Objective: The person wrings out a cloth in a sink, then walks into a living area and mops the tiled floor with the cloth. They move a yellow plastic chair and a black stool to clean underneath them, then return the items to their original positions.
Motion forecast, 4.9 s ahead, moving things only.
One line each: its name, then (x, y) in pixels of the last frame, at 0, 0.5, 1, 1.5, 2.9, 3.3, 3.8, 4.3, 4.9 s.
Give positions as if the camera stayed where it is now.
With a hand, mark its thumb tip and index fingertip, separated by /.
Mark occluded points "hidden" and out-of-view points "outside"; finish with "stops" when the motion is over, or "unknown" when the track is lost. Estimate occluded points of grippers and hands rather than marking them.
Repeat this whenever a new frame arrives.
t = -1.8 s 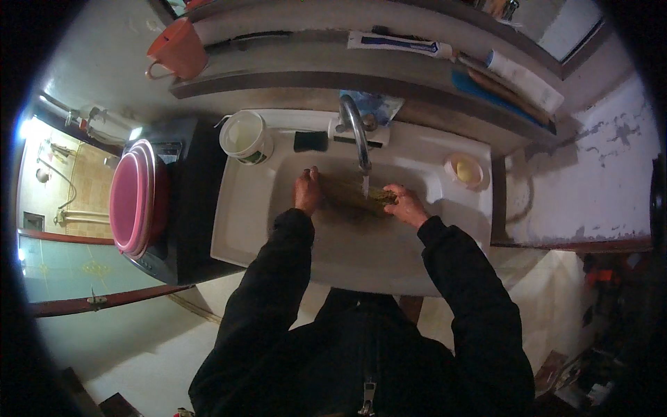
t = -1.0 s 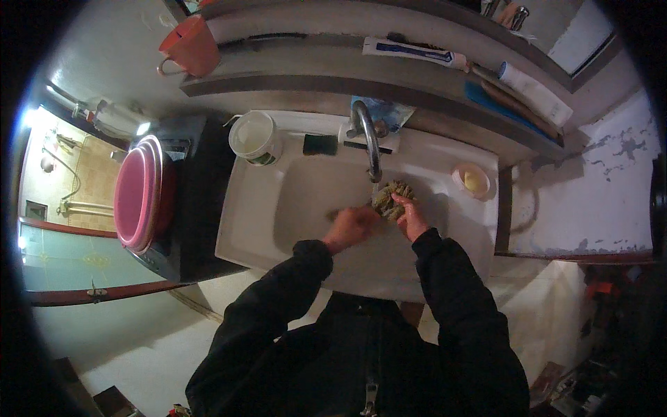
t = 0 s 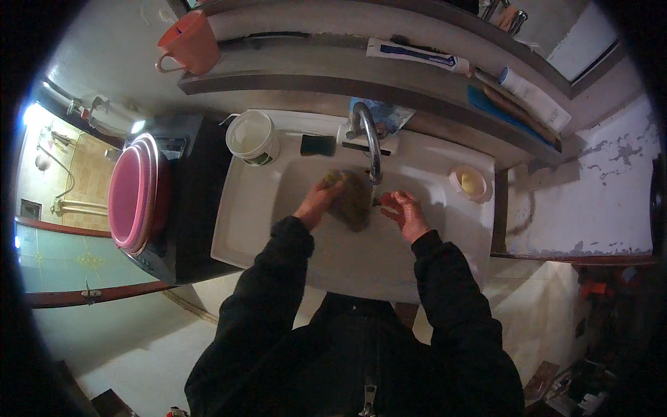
olive-yellow cloth: (351, 198) (355, 207) (369, 205) (398, 195) (378, 193) (368, 214) (353, 208) (376, 212) (389, 213)
left hand: (339, 179)/(349, 181) (345, 193)/(355, 195) (385, 206)/(385, 197) (366, 198)/(363, 190) (386, 201)/(373, 186) (374, 189)/(367, 185) (319, 181)/(328, 191) (387, 245)/(393, 233) (371, 193)/(378, 201)
right hand: (399, 195)/(393, 191) (364, 204)/(362, 205) (394, 193)/(384, 201) (412, 183)/(402, 174) (379, 192)/(366, 187) (366, 190)/(363, 187) (394, 205)/(397, 207) (391, 203)/(385, 193) (394, 206)/(391, 208)

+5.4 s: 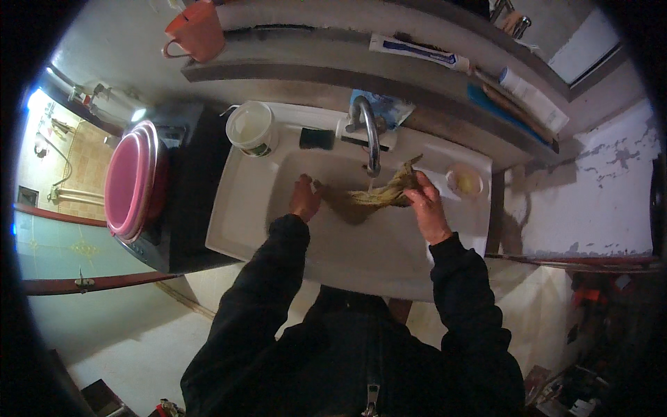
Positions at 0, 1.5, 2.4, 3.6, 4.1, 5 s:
olive-yellow cloth: (370, 196) (372, 186) (376, 206) (384, 199) (373, 213) (356, 191)
left hand: (321, 186)/(317, 182) (383, 187)/(372, 178) (346, 214)/(348, 205) (377, 218)/(376, 203) (376, 211)/(384, 198) (371, 205)/(369, 182)
right hand: (410, 190)/(404, 174) (358, 186)/(353, 182) (397, 203)/(396, 195) (423, 196)/(419, 192) (393, 212)/(379, 211) (371, 180)/(364, 176)

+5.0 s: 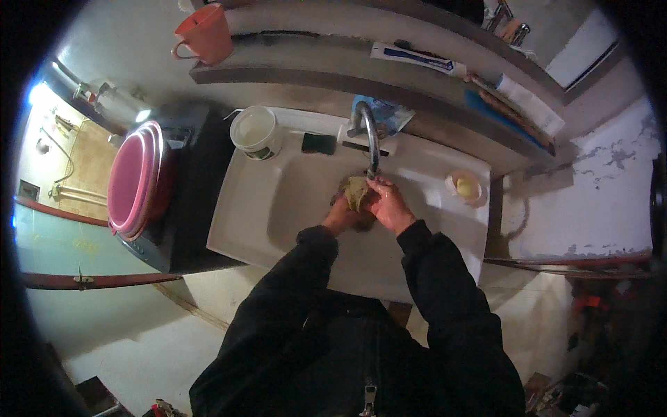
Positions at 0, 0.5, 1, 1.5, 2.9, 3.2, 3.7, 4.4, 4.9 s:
olive-yellow cloth: (356, 196) (386, 214) (367, 208) (369, 205) (387, 204) (377, 210) (402, 195) (379, 209) (363, 205)
left hand: (371, 210)/(369, 187) (381, 216)/(383, 205) (357, 184)/(359, 181) (379, 190)/(369, 186) (380, 219)/(388, 210) (355, 208)/(360, 208) (364, 219)/(362, 203) (366, 205)/(365, 192) (345, 194)/(345, 197)
right hand: (371, 184)/(364, 181) (397, 206)/(381, 205) (387, 193)/(367, 196) (357, 199)/(361, 192) (392, 195)/(394, 192) (396, 199)/(397, 196) (409, 194)/(411, 175) (377, 229)/(370, 224) (382, 190)/(362, 186)

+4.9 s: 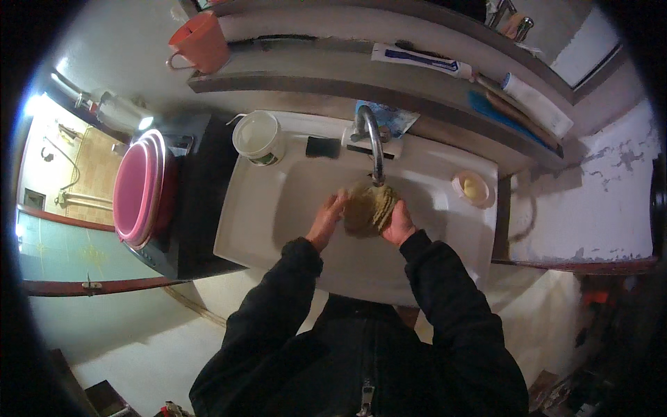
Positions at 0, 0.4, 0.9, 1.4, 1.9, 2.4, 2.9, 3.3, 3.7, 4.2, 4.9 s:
olive-yellow cloth: (369, 208) (390, 214) (376, 209) (378, 202) (370, 209) (370, 208) (381, 213) (394, 212) (370, 210) (394, 200) (369, 211)
left hand: (351, 199)/(350, 201) (372, 201)/(367, 199) (369, 193)/(368, 193) (381, 203)/(375, 193) (379, 189)/(369, 189) (343, 190)/(341, 194) (378, 210)/(380, 195) (398, 206)/(399, 197) (359, 192)/(368, 194) (403, 231)/(398, 204) (372, 192)/(367, 187)
right hand: (388, 193)/(368, 190) (423, 199)/(406, 197) (379, 217)/(375, 206) (395, 192)/(374, 194) (362, 197)/(364, 194) (389, 203)/(384, 198) (394, 202)/(390, 196) (396, 216)/(394, 199) (381, 209)/(376, 202) (403, 190)/(379, 189) (363, 200)/(366, 193)

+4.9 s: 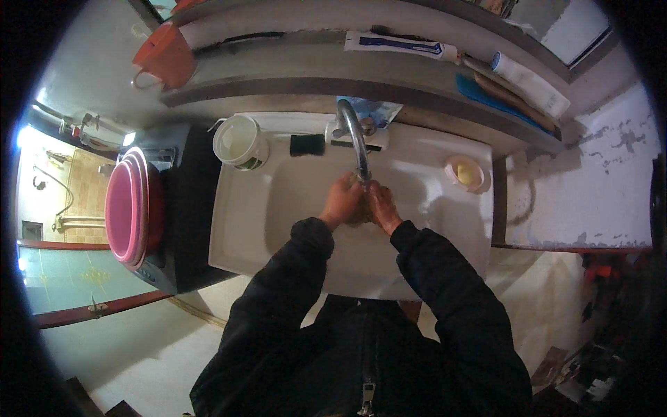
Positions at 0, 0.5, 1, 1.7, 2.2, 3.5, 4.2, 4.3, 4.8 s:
olive-yellow cloth: (361, 205) (369, 199) (347, 194) (374, 207) (364, 199) (365, 200) (373, 189) (369, 183) (353, 197)
left hand: (362, 185)/(357, 181) (374, 197)/(368, 193) (315, 187)/(314, 186) (363, 201)/(361, 197) (341, 191)/(348, 192) (371, 218)/(369, 197) (365, 185)/(362, 163) (363, 186)/(364, 159) (335, 182)/(349, 173)
right hand: (353, 196)/(356, 188) (371, 212)/(367, 191) (395, 200)/(390, 189) (396, 209)/(391, 198) (373, 192)/(358, 187) (372, 197)/(364, 193) (407, 186)/(400, 189) (396, 184)/(379, 186) (364, 175)/(349, 175)

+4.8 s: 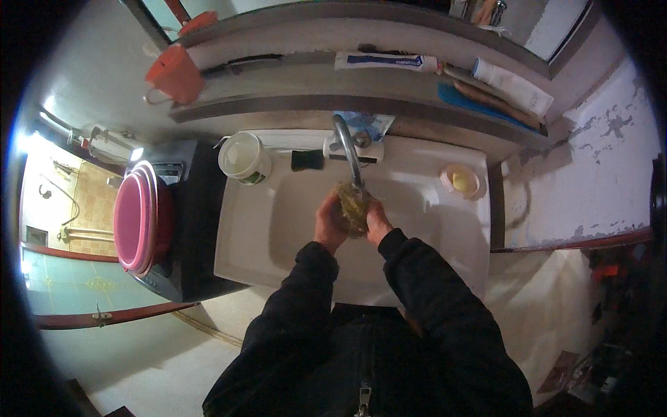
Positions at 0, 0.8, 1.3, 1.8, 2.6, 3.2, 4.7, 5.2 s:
olive-yellow cloth: (352, 207) (364, 212) (364, 206) (365, 209) (362, 211) (363, 219) (370, 224) (367, 237)
left hand: (335, 194)/(347, 186) (360, 193)/(360, 192) (355, 186)/(360, 187) (360, 188)/(359, 191) (355, 190)/(354, 197) (334, 171)/(328, 158) (365, 199)/(382, 204) (368, 215)/(378, 218)
right hand: (361, 186)/(348, 187) (368, 192)/(365, 196) (377, 186)/(368, 186) (358, 192)/(360, 194) (363, 190)/(365, 196) (364, 199)/(368, 199) (376, 203)/(379, 203) (368, 215)/(375, 212)

